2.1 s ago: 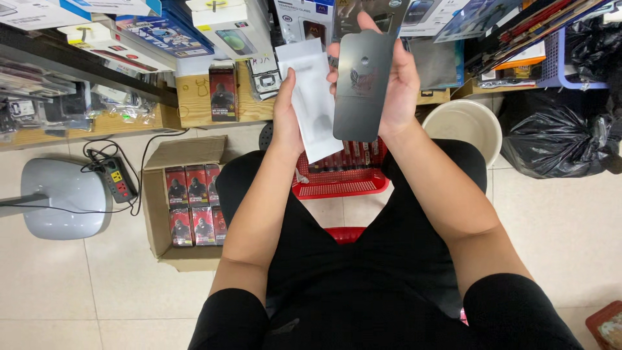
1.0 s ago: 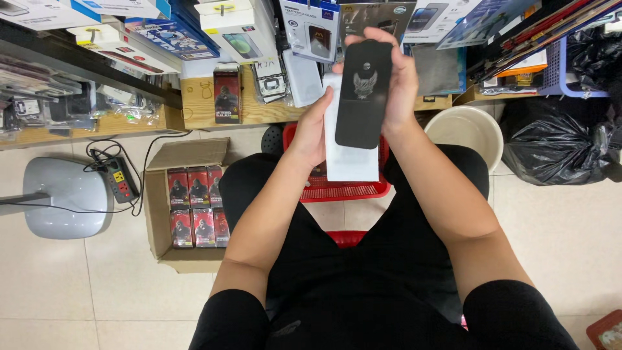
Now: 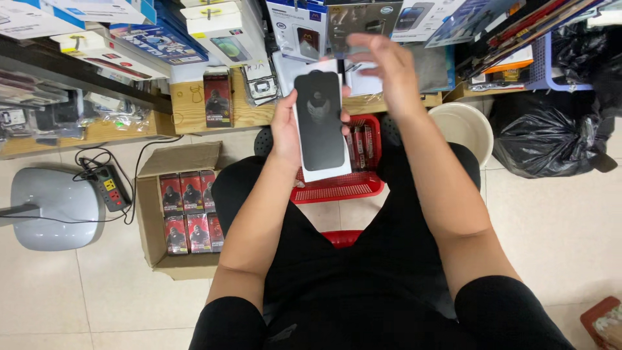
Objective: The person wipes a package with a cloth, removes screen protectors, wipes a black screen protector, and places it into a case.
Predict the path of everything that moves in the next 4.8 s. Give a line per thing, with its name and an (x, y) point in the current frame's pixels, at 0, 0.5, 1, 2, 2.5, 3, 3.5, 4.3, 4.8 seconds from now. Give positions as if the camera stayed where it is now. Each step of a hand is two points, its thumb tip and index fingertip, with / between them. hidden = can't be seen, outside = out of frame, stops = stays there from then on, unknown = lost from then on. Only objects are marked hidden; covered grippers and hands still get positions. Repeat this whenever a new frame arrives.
black screen protector: (320, 121) (299, 107) (299, 101) (283, 105) (297, 113) (288, 106) (283, 107) (309, 114) (307, 116)
white paper sleeve: (326, 171) (317, 159) (314, 152) (293, 155) (288, 159) (282, 152) (281, 159) (306, 160) (318, 153)
gray cleaning cloth: (431, 68) (431, 68) (414, 55) (269, 103) (312, 89) (307, 84) (323, 97) (346, 88) (330, 73)
left hand: (298, 91)/(333, 74) (261, 71)/(319, 66) (257, 66)/(316, 61) (244, 68)/(291, 51) (272, 84)/(312, 71) (266, 78)/(299, 60) (262, 60)/(300, 66) (286, 82)/(326, 69) (273, 100)/(312, 67)
right hand: (375, 41)/(350, 39) (433, 70)/(439, 76) (433, 69)/(430, 80) (379, 66)/(373, 48) (354, 80)/(359, 60) (344, 93)/(374, 30) (356, 71)/(359, 61) (352, 69)/(349, 54) (338, 84)/(340, 45)

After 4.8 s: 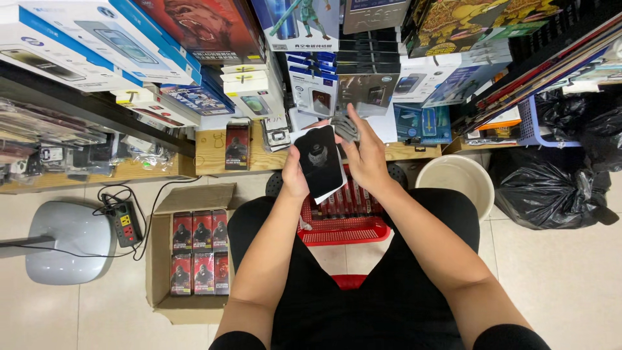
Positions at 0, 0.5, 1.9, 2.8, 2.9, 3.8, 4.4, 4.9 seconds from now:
black screen protector: (320, 161) (309, 154) (322, 175) (290, 147) (293, 147) (283, 145) stops
white paper sleeve: (328, 193) (322, 191) (329, 203) (317, 164) (319, 165) (316, 161) (321, 158) (324, 159)
gray cleaning cloth: (345, 128) (358, 141) (326, 143) (295, 197) (296, 199) (306, 181) (303, 184) (302, 189)
left hand: (292, 147)/(326, 122) (281, 128)/(315, 110) (313, 129)/(317, 126) (259, 128)/(290, 106) (260, 127)/(292, 107) (248, 126)/(288, 116) (248, 133)/(290, 117) (249, 133)/(275, 112)
right hand: (347, 136)/(349, 106) (370, 117)/(360, 126) (334, 140)/(336, 134) (302, 184)/(295, 187) (307, 187)/(297, 187) (310, 178)/(314, 174) (312, 182)/(309, 176) (312, 187)/(306, 182)

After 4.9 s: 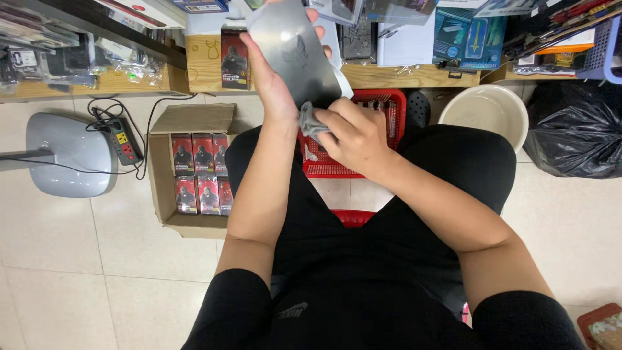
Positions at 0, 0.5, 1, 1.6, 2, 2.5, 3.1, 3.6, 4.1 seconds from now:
black screen protector: (294, 54) (301, 59) (347, 114) (281, 53) (298, 60) (304, 52) (338, 51) (333, 65) (332, 80)
white paper sleeve: (342, 83) (335, 106) (349, 141) (321, 73) (315, 123) (321, 125) (334, 134) (344, 141) (344, 138)
gray cleaning cloth: (312, 121) (380, 73) (360, 49) (319, 112) (343, 96) (323, 91) (339, 78) (344, 73) (351, 50)
left hand: (242, 37)/(280, 6) (254, 28)/outside (330, 44)/(358, 24) (229, 21)/(288, 0) (252, 26)/(312, 8) (261, 37)/(314, 14) (315, 52)/(343, 24) (310, 51)/(345, 23) (310, 59)/(329, 50)
right hand: (324, 119)/(317, 112) (407, 42)/(400, 53) (342, 66)/(345, 49) (311, 134)/(302, 133) (360, 76)/(362, 72) (334, 91)/(344, 83) (347, 78)/(353, 72) (354, 75)/(364, 65) (365, 51)/(368, 42)

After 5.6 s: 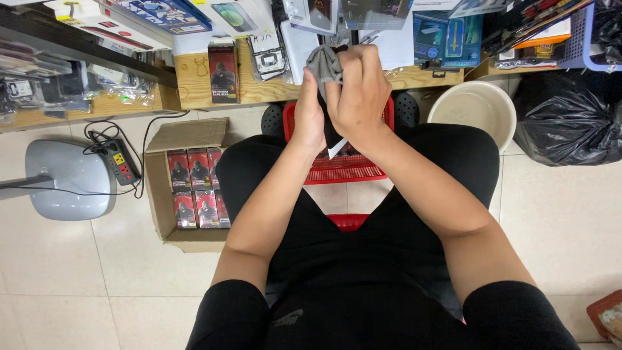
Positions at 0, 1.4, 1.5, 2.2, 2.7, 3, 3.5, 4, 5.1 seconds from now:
black screen protector: (325, 105) (326, 107) (317, 115) (254, 62) (282, 72) stops
white paper sleeve: (336, 148) (329, 145) (322, 148) (284, 121) (307, 130) (311, 130) (312, 126) (318, 126) (312, 128)
gray cleaning cloth: (327, 66) (340, 51) (329, 55) (327, 124) (367, 66) (365, 71) (326, 149) (436, 345) (371, 229)
left hand: (304, 72)/(326, 56) (316, 56)/(344, 39) (301, 53)/(334, 33) (203, 35)/(230, 1) (237, 40)/(279, 9) (237, 38)/(278, 9) (239, 37)/(278, 6) (244, 39)/(295, 21) (241, 41)/(296, 23)
right hand: (336, 71)/(343, 57) (326, 68)/(324, 63) (308, 88)/(307, 79) (338, 93)/(334, 94) (394, 34)/(387, 43) (387, 35)/(378, 38) (318, 154)/(319, 137) outside/(422, 339) (354, 180)/(356, 191)

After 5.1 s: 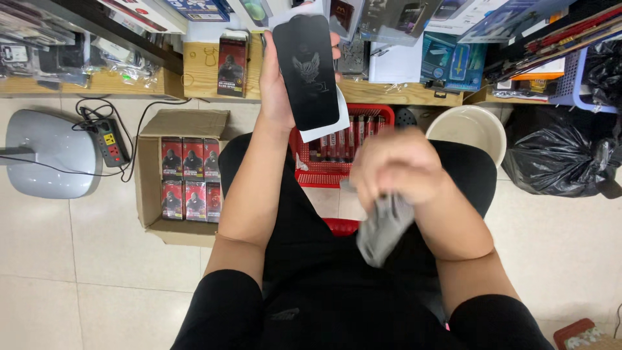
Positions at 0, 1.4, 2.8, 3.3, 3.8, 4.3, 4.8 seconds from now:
black screen protector: (306, 72) (322, 85) (297, 79) (304, 73) (310, 57) (316, 65) (315, 65)
white paper sleeve: (325, 128) (292, 73) (283, 96) (287, 91) (313, 115) outside outside
gray cleaning cloth: (384, 227) (353, 156) (362, 145) (356, 142) (381, 105) (368, 66) (363, 72)
left hand: (268, 35)/(323, 26) (274, 37)/(325, 11) (247, 28)/outside (258, 25)/outside (281, 37)/(329, 19) (283, 50)/(334, 35) (282, 49)/(336, 37)
right hand: (373, 178)/(371, 190) (343, 124)/(313, 105) (337, 100)/(325, 96) (335, 100)/(327, 91) (384, 64)/(387, 46) (365, 71)/(410, 15) (361, 72)/(352, 63)

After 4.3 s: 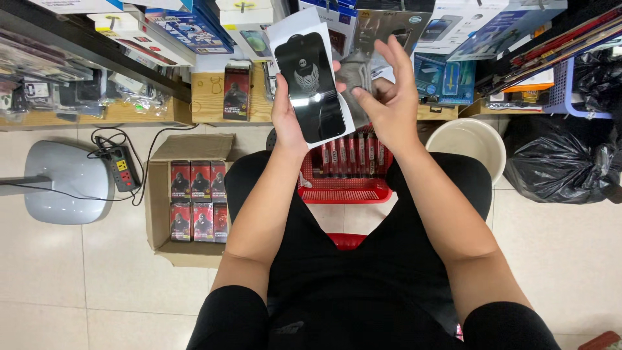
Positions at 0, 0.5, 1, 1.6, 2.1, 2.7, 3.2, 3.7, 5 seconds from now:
black screen protector: (310, 87) (309, 87) (319, 90) (339, 127) (327, 130) (285, 74) (332, 101) (347, 115) (342, 115)
white paper sleeve: (303, 29) (301, 27) (318, 32) (356, 51) (335, 47) (267, 15) (332, 44) (345, 64) (341, 70)
gray cleaning cloth: (358, 86) (354, 91) (383, 76) (351, 82) (341, 89) (305, 150) (353, 103) (377, 82) (366, 81)
left hand: (280, 75)/(325, 60) (278, 75)/(326, 62) (297, 78)/(336, 64) (341, 90)/(355, 68) (313, 90)/(344, 79) (253, 63)/(297, 49) (315, 91)/(350, 84) (335, 99)/(358, 85) (337, 101)/(346, 85)
right hand: (355, 90)/(392, 39) (352, 91)/(344, 84) (394, 68)/(391, 58) (351, 94)/(342, 77) (336, 110)/(324, 89) (319, 149)/(303, 141) (359, 94)/(368, 87) (382, 70)/(391, 74) (375, 76)/(377, 76)

